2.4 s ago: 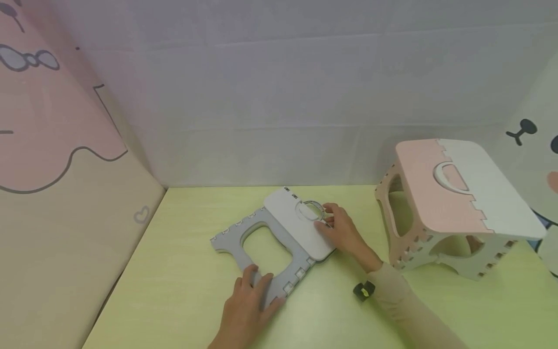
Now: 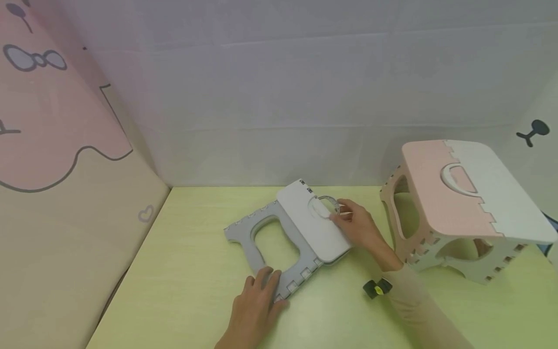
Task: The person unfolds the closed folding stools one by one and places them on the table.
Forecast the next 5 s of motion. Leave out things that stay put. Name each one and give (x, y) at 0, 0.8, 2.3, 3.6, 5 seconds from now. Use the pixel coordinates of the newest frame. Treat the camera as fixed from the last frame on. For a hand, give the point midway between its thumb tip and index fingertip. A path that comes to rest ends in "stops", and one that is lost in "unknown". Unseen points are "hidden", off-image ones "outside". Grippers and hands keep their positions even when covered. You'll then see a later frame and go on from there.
gray and white folding stool: (295, 233) (305, 230) (317, 227) (327, 222) (328, 219)
left hand: (283, 287) (286, 285) (294, 283) (302, 283) (308, 279)
right hand: (333, 208) (345, 203) (359, 199) (369, 196) (355, 193)

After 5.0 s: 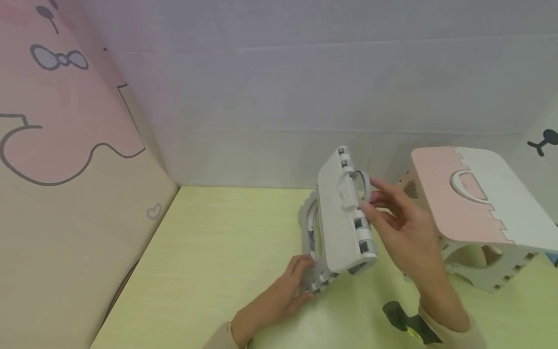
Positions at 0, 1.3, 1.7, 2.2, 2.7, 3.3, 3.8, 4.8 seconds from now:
gray and white folding stool: (337, 221) (326, 218) (325, 218) (325, 218) (324, 219) stops
right hand: (365, 195) (340, 192) (337, 191) (335, 190) (329, 193) (330, 198) (338, 205) (343, 229)

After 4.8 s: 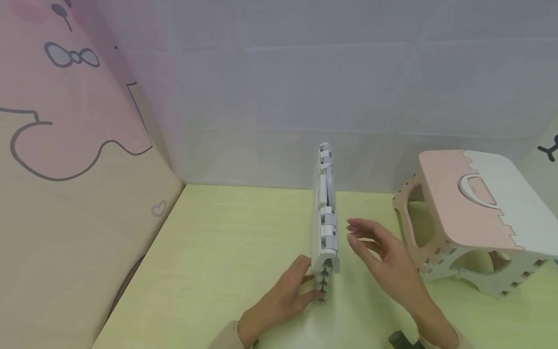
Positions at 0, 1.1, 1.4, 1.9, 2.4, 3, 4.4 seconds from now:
right hand: (348, 230) (337, 259) (332, 267) (327, 275) (325, 281) (322, 277) (327, 281)

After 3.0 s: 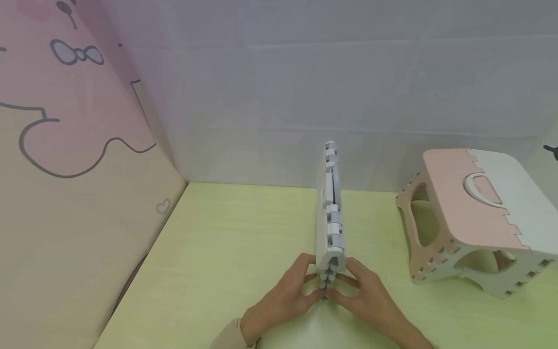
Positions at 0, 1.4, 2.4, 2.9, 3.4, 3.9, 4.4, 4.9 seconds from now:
left hand: (324, 280) (316, 280) (312, 281) (309, 282) (305, 280) (302, 280) (299, 279) (296, 278)
right hand: (325, 275) (330, 279) (334, 279) (338, 280) (343, 281) (349, 280) stops

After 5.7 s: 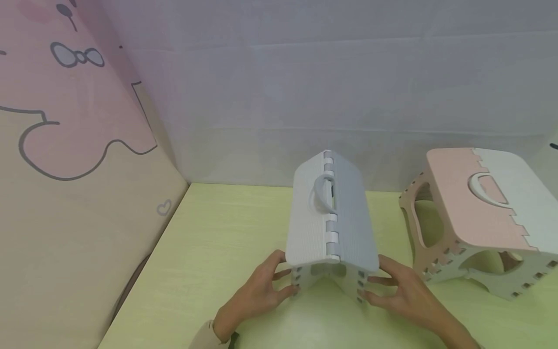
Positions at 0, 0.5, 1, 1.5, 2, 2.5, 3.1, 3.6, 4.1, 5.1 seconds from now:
left hand: (296, 277) (294, 276) (294, 274) (294, 274) (295, 273) (292, 273) (282, 264) (271, 252) (269, 244) (283, 232)
right hand: (359, 277) (359, 276) (360, 274) (360, 274) (360, 275) (362, 274) (371, 263) (381, 249) (388, 238) (376, 230)

